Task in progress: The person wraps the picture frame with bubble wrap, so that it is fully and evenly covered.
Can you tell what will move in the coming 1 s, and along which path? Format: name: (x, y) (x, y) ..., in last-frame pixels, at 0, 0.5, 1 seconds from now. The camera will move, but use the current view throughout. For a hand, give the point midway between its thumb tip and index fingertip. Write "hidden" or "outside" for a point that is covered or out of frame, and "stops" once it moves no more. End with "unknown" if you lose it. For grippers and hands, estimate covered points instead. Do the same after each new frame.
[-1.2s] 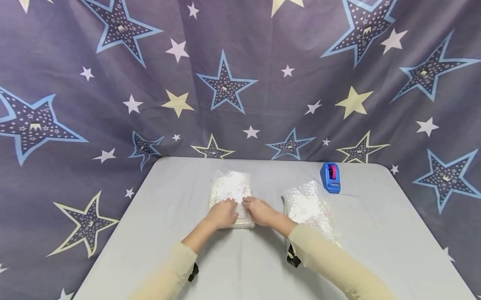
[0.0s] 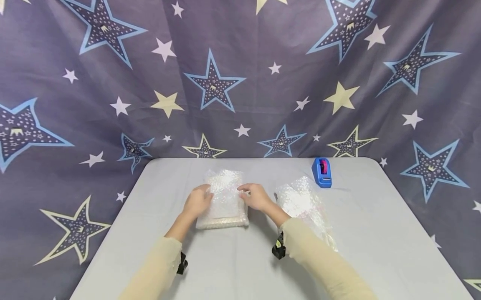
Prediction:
left hand: (207, 189) (198, 197) (205, 193)
right hand: (234, 192) (240, 197) (244, 194)

